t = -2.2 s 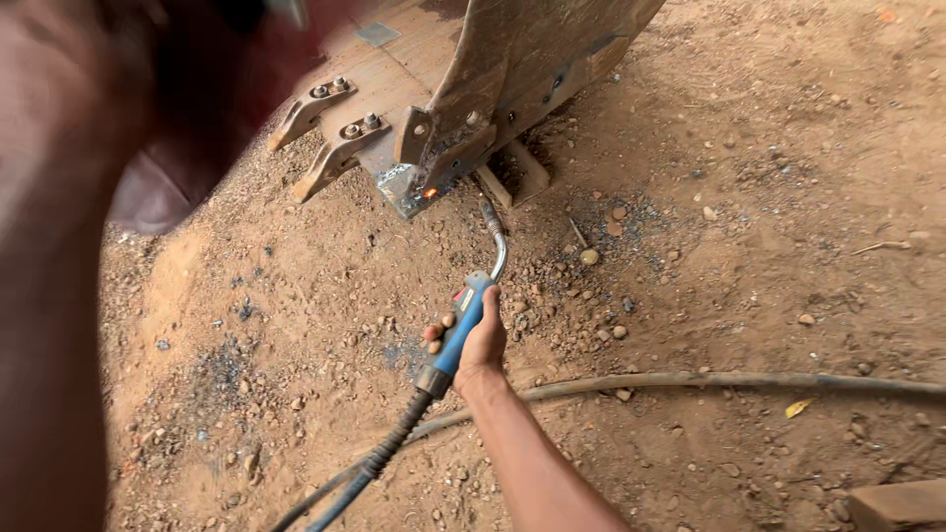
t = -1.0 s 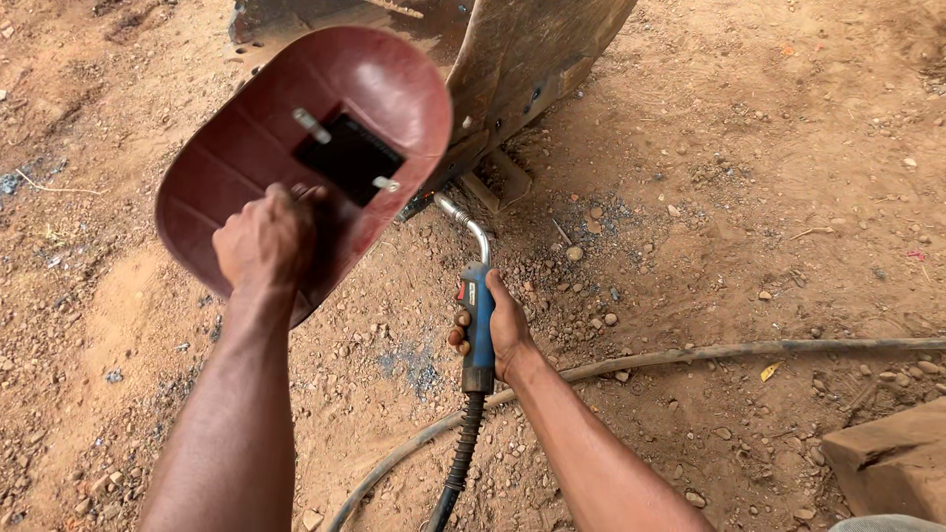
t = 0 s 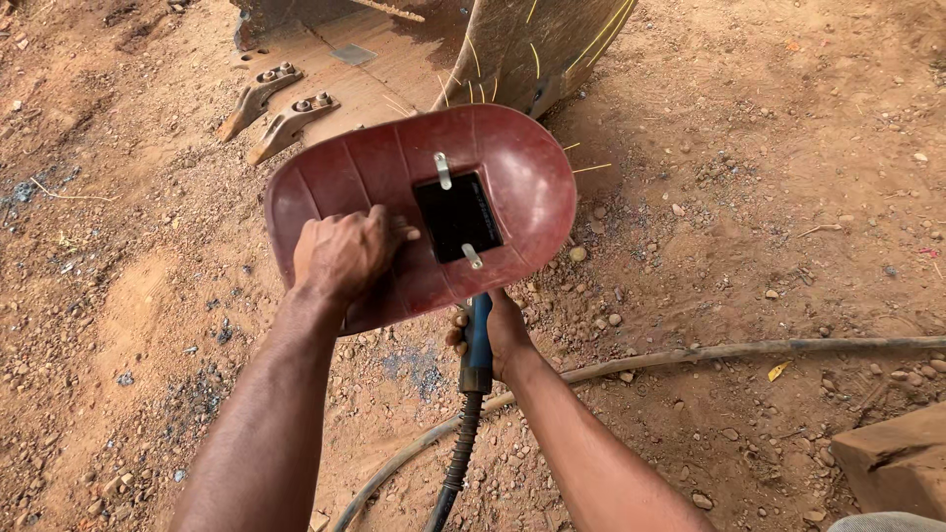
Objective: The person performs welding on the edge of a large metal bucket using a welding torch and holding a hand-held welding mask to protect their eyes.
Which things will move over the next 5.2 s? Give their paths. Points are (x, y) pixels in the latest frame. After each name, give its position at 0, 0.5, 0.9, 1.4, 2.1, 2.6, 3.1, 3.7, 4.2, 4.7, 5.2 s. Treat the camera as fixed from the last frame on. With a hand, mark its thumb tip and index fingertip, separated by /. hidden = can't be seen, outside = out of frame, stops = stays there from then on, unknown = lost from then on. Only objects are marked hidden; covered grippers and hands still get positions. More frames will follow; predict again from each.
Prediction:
red hand-held welding mask: (421, 214) (411, 223) (412, 222) (412, 224) (304, 175) (306, 177) (419, 204) (432, 218) stops
left hand: (409, 222)/(372, 238) (399, 228)/(368, 246) (405, 231)/(369, 242) (408, 237)/(366, 249) (309, 197)/(298, 230) (308, 200)/(297, 233) (407, 217)/(377, 233) (425, 231)/(386, 244) stops

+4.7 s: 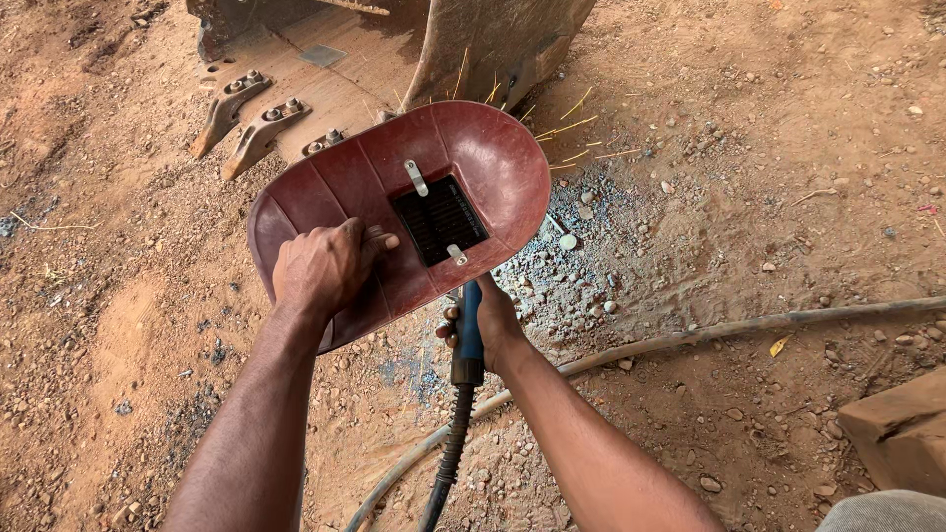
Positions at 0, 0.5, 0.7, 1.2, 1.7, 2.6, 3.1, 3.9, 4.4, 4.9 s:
red hand-held welding mask: (399, 220) (401, 221) (390, 214) (248, 185) (287, 183) (409, 213) (403, 216) (374, 201) (235, 185) (366, 192)
left hand: (390, 235)/(355, 250) (391, 235)/(357, 249) (378, 231)/(351, 251) (265, 208)/(265, 253) (294, 208)/(288, 245) (397, 230)/(369, 245) (394, 233)/(362, 250) (366, 220)/(341, 247) (260, 206)/(262, 262) (351, 210)/(337, 234)

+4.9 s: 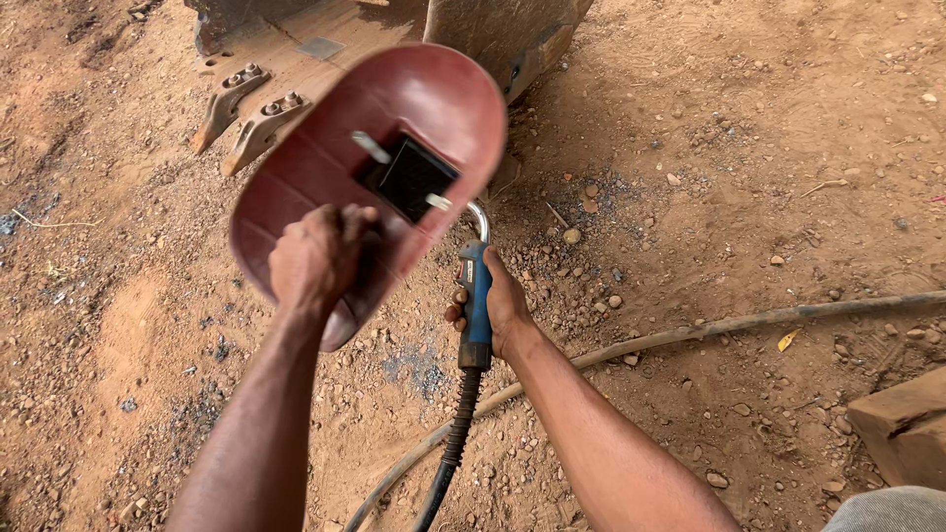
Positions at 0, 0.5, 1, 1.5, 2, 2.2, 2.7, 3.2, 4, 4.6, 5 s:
red hand-held welding mask: (370, 186) (411, 202) (399, 203) (252, 162) (222, 169) (174, 175) (154, 225) (207, 198) (236, 206) (314, 221) (342, 231)
blue-handled welding torch: (476, 290) (477, 294) (476, 293) (474, 297) (463, 317) (435, 340) (405, 329) (397, 335) (393, 334) (398, 334) (399, 343)
left hand: (355, 205)/(342, 229) (403, 214)/(375, 245) (389, 219)/(364, 245) (272, 195)/(286, 236) (244, 196)/(269, 236) (203, 195)/(237, 225) (182, 240)/(203, 271) (224, 216)/(223, 255) (261, 223)/(242, 268) (314, 237)/(287, 254) (341, 249)/(309, 263)
right hand: (494, 247)/(461, 278) (488, 246)/(467, 279) (492, 250)/(465, 281) (493, 254)/(461, 284) (481, 278)/(445, 302) (456, 298)/(418, 322) (429, 291)/(390, 307) (417, 293)/(383, 315) (410, 290)/(373, 316) (417, 291)/(384, 322) (415, 294)/(390, 333)

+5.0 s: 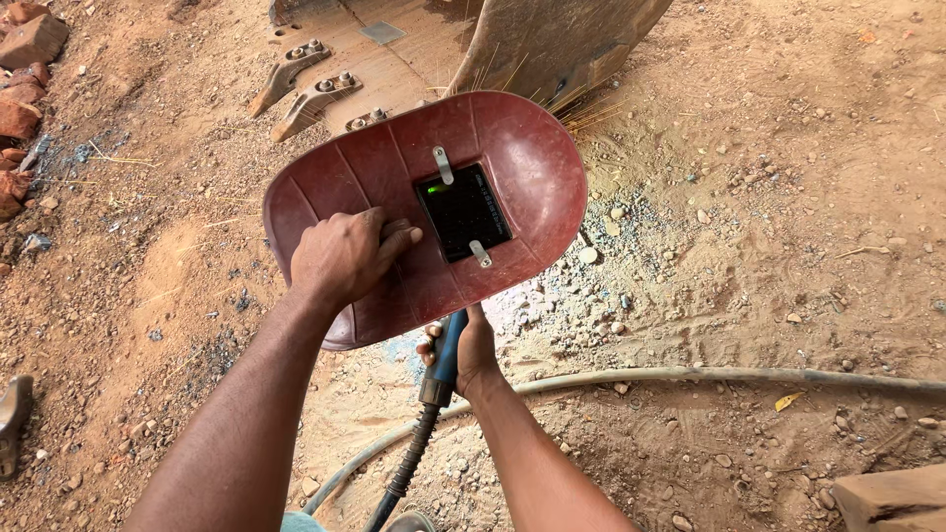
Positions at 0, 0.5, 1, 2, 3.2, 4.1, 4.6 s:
red hand-held welding mask: (424, 216) (421, 222) (422, 224) (315, 170) (432, 220) (433, 221) (364, 173)
blue-handled welding torch: (449, 334) (449, 336) (449, 337) (462, 315) (462, 329) (463, 330) (471, 311)
left hand: (420, 234)/(385, 240) (415, 238)/(379, 244) (415, 241)/(379, 247) (333, 187)/(323, 226) (429, 238)/(394, 241) (429, 240)/(393, 249) (376, 195)/(359, 215)
right hand: (475, 290)/(443, 322) (473, 292)/(443, 316) (474, 292)/(442, 317) (493, 278)/(451, 296) (490, 281)/(456, 308) (490, 284)/(459, 308) (504, 276)/(462, 290)

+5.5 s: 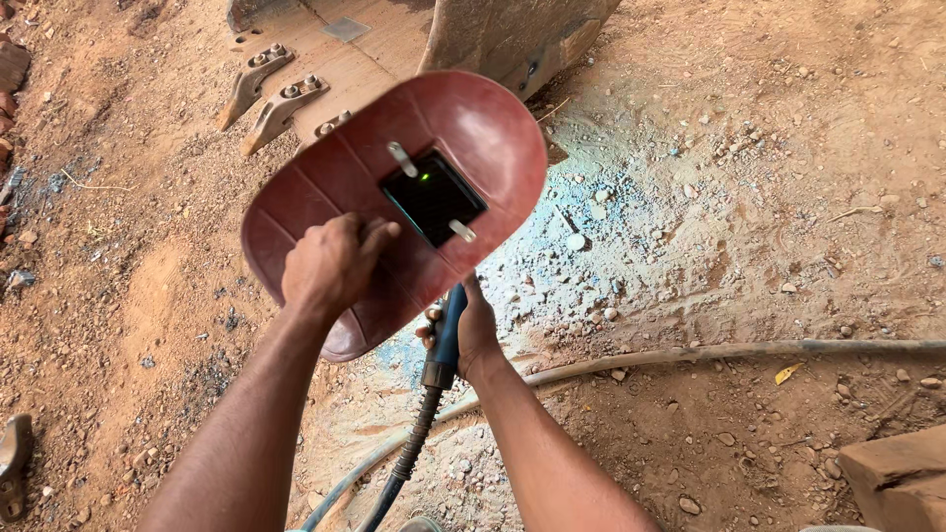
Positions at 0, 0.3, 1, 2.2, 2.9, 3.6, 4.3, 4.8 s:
red hand-held welding mask: (395, 208) (406, 214) (402, 216) (326, 182) (410, 213) (402, 212) (294, 176) (357, 188)
left hand: (393, 223)/(372, 229) (408, 233)/(379, 245) (403, 234)/(375, 247) (330, 202)/(322, 235) (410, 231)/(383, 239) (402, 231)/(371, 247) (310, 200)/(320, 236) (362, 207)/(348, 238)

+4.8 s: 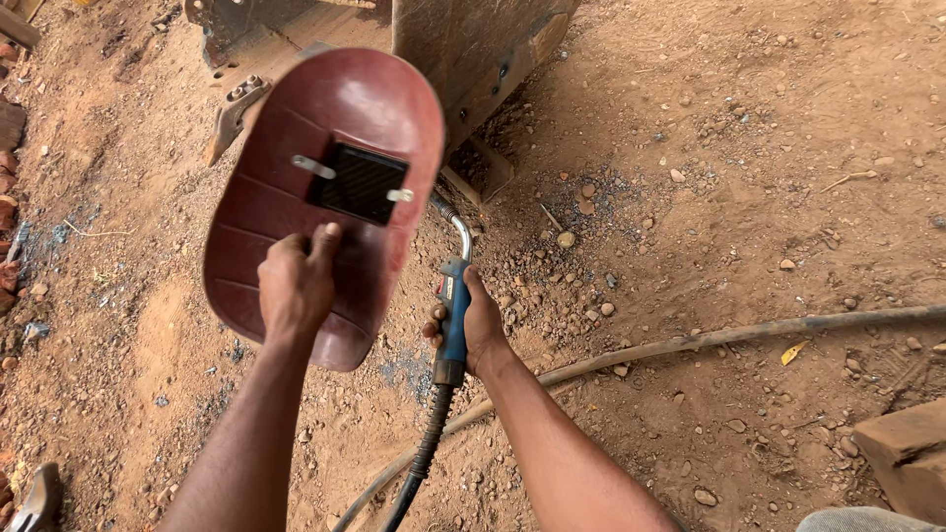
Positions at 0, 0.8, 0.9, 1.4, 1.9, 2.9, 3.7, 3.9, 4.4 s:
red hand-held welding mask: (325, 204) (381, 217) (379, 219) (293, 198) (321, 208) (400, 230) (284, 146) (171, 126) (178, 320)
blue-handled welding torch: (454, 307) (457, 311) (457, 311) (454, 307) (454, 310) (459, 324) (472, 304) (479, 300) (526, 311)
left hand: (331, 222)/(324, 254) (384, 237)/(360, 257) (382, 237)/(358, 256) (313, 225)/(320, 254) (325, 226)/(324, 259) (401, 247)/(376, 260) (296, 158)/(280, 197) (220, 123)/(226, 168) (213, 306)/(218, 313)
right hand: (473, 266)/(443, 292) (477, 265)/(453, 303) (476, 267)/(452, 301) (476, 268)/(440, 291) (474, 268)/(442, 295) (472, 271)/(445, 297) (496, 267)/(457, 284) (508, 265)/(469, 281) (541, 273)/(514, 289)

